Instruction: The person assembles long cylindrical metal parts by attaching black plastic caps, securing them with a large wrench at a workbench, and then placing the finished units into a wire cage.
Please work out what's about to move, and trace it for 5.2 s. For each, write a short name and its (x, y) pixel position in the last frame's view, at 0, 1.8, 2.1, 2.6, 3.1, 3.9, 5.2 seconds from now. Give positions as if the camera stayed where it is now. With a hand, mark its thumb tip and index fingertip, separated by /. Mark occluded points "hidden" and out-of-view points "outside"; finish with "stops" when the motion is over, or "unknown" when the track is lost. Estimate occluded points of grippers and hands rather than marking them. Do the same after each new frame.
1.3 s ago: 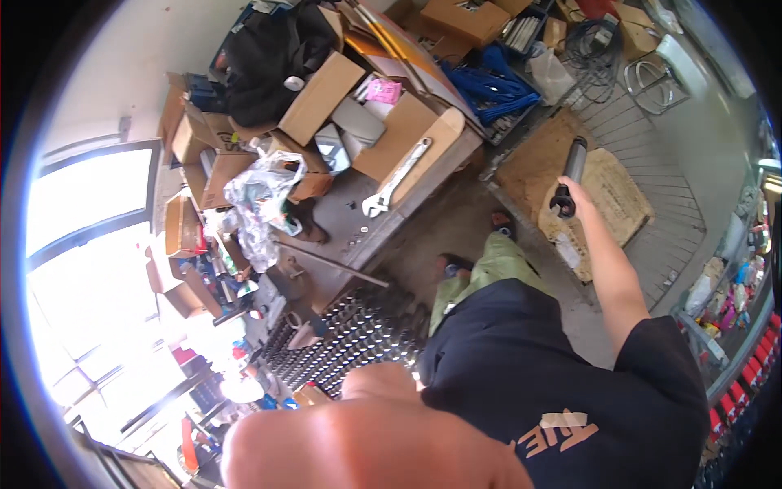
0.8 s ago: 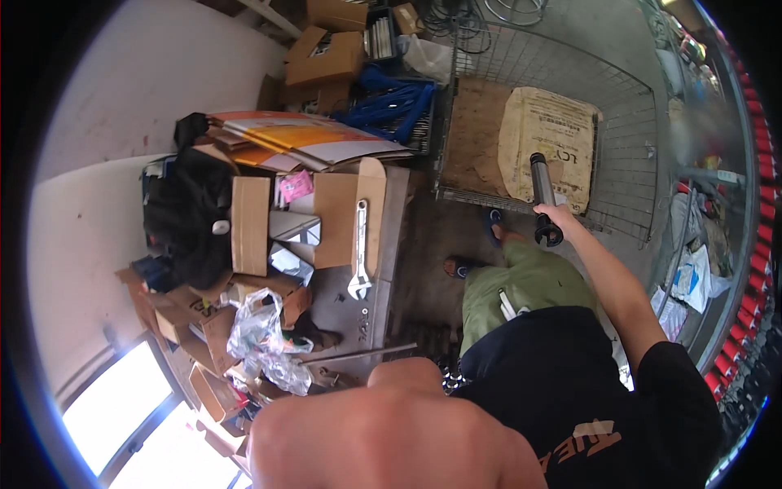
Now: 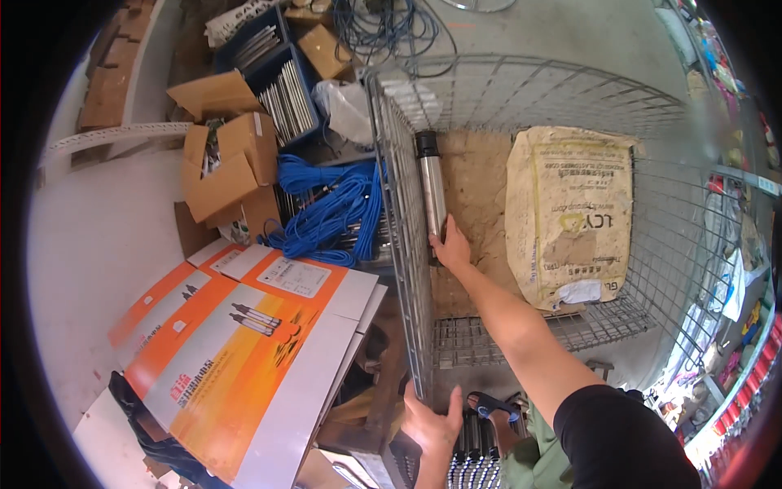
steel cylinder with black caps: (431, 189) hidden hidden hidden (447, 435) stops
steel cylinder with black caps: hidden (522, 428) (512, 438) outside outside outside outside
left hand: (458, 389)/(411, 382) (522, 426)/(529, 427) (509, 442)/(517, 437) outside outside outside outside
right hand: (431, 235)/(451, 212) (415, 485)/(408, 479) (414, 483)/(412, 476) outside/(419, 487) outside outside outside

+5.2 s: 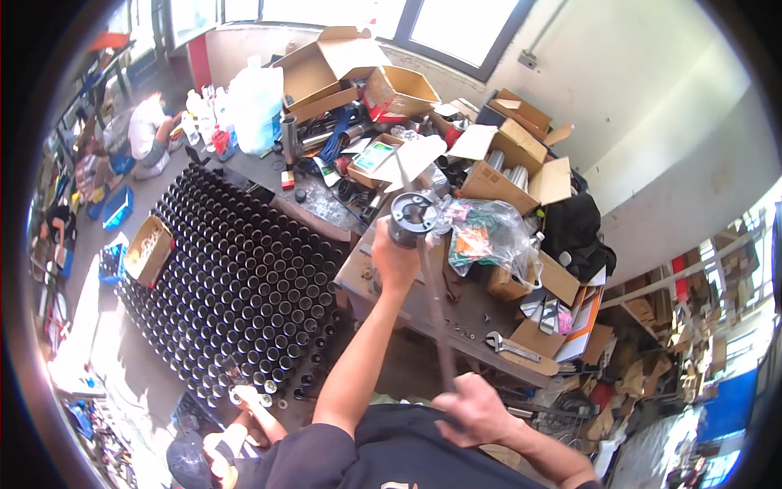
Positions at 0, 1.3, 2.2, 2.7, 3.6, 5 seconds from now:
steel cylinder with black caps: (408, 237) (399, 248) (383, 246) (383, 246) (383, 246) (393, 348)
long rusty metal bar: (431, 287) (413, 290) (376, 238) (399, 202) (418, 243) (502, 333)
left hand: (431, 234)/(401, 221) (416, 252)/(402, 229) (335, 295)/(324, 299) (320, 228)/(305, 235) (344, 161)/(334, 163) (379, 346)/(376, 356)
right hand: (446, 409)/(445, 391) (461, 354)/(475, 373) (439, 161)/(439, 158) (455, 178)/(458, 170) (484, 301)/(493, 310) (453, 380)/(452, 387)

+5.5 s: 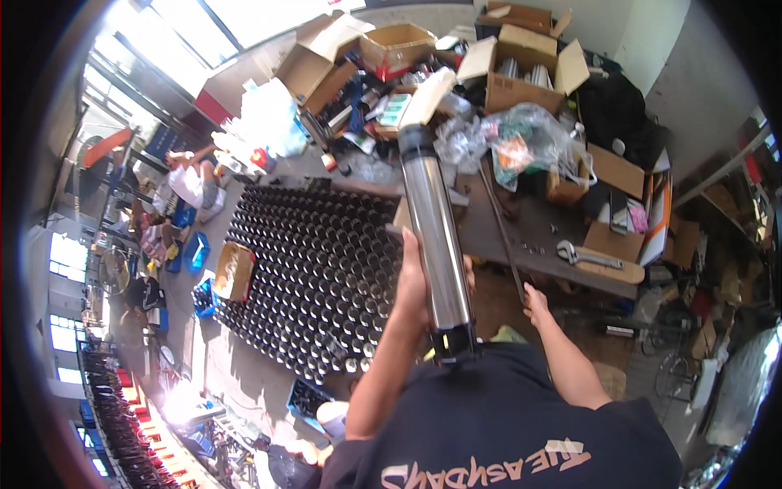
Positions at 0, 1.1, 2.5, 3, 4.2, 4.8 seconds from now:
steel cylinder with black caps: (435, 241) (447, 232) (458, 238) (434, 230) (419, 245) (467, 231)
left hand: (398, 234)/(457, 247) (414, 216)/(466, 231) (420, 238)/(489, 229) (400, 214)/(453, 221) (387, 224)/(445, 235) (474, 275)/(491, 256)
right hand: (525, 284)/(522, 291) (541, 332)/(542, 337) (536, 333)/(538, 338) (533, 338)/(537, 340) (532, 331)/(536, 333) (526, 326)/(529, 324)

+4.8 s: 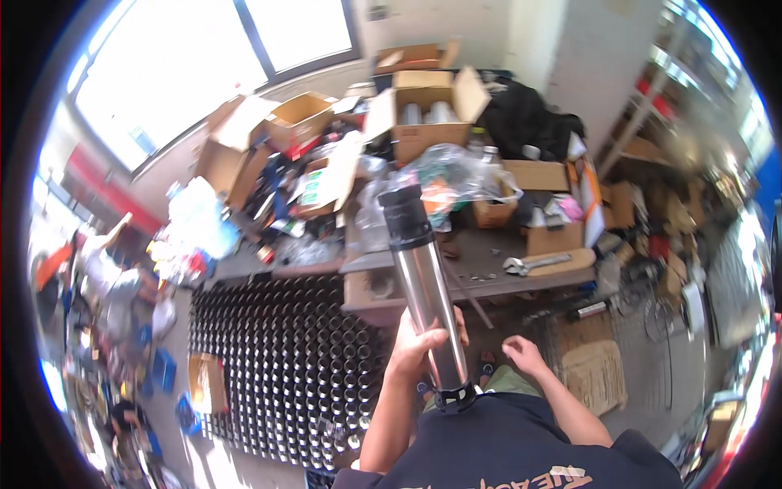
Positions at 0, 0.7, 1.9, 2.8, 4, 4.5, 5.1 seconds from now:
steel cylinder with black caps: (426, 297) (608, 343) hidden hidden (592, 319) stops
steel cylinder with black caps: hidden hidden hidden (411, 402) (347, 260) (362, 262) (355, 257)
long rusty metal bar: (463, 289) (463, 289) (463, 289) hidden (483, 263) (450, 251) (449, 244)
left hand: (445, 333)/(453, 308) (581, 380)/(579, 371) (446, 399)/(442, 403) (418, 403)/(425, 408) (331, 221)/(325, 219) (381, 265)/(369, 242) (369, 234)/(342, 241)
right hand: (505, 348)/(506, 345) (570, 363)/(568, 365) (545, 367)/(544, 366) (498, 291)/(497, 286) (532, 318)/(541, 326) (522, 303)/(526, 305) (532, 283)/(541, 286)

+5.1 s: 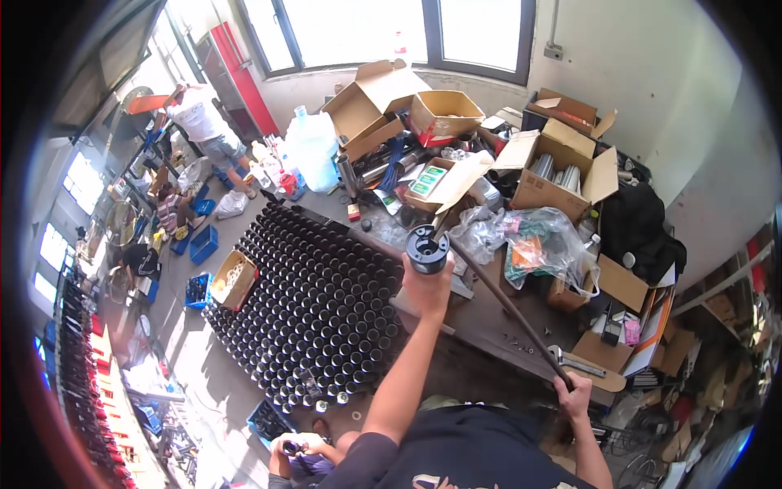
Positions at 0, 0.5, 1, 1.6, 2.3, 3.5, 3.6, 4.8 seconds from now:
long rusty metal bar: (510, 306) (523, 300) (379, 297) (485, 220) (450, 255) (405, 245) (405, 248) (447, 236)
left hand: (450, 256)/(424, 249) (452, 258)/(427, 253) (475, 253)/(451, 240) (429, 300)/(428, 309) (355, 215)/(352, 214) (372, 307)/(382, 314) (358, 339)/(377, 355) (367, 214)/(355, 214)
right hand: (556, 379)/(562, 386) (578, 360)/(583, 352) (370, 362)/(355, 361) (450, 137)/(453, 140) (519, 284)/(550, 281) (432, 288)/(440, 280) (463, 263)/(473, 249) (537, 254)/(550, 245)

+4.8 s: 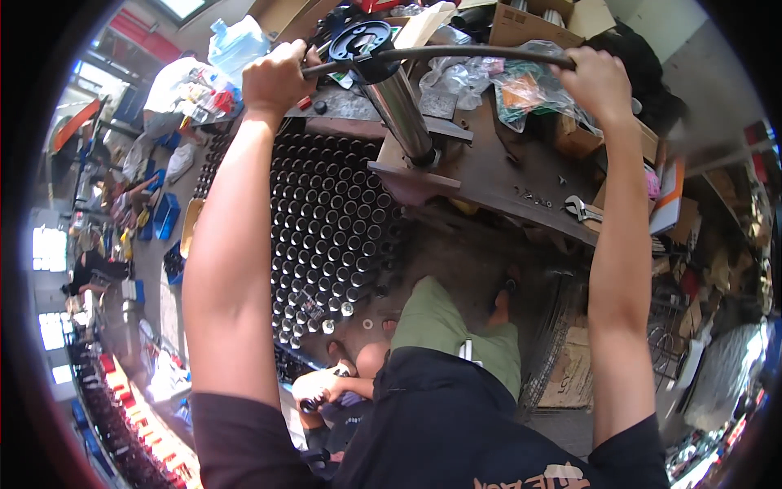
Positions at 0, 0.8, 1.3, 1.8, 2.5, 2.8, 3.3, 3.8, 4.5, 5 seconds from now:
steel cylinder with black caps: (395, 104) (395, 104) (418, 119) (387, 115) (418, 144) (394, 122) (388, 118) (375, 127) (476, 173) (570, 181)
long rusty metal bar: (434, 51) (461, 73) (592, 130) hidden (513, 142) (508, 154) (508, 154) (508, 154) (508, 154) hidden
left hand: (316, 54)/(300, 60) (338, 32)/(333, 28) (421, 141)/(439, 119) (379, 155)/(369, 103) (365, 122)/(446, 135) (349, 111)/(442, 105) (339, 111)/(423, 115) (335, 115)/(414, 123) (432, 150)/(511, 170) (533, 138)/(586, 193)
right hand: (556, 70)/(568, 61) (570, 146)/(585, 153) (557, 156)/(560, 157) (636, 277)/(641, 288) (505, 228)/(507, 236) (526, 249)/(526, 262) (537, 276)/(538, 284) (532, 304)/(530, 316) (521, 370)/(521, 370) (562, 335)/(556, 340)

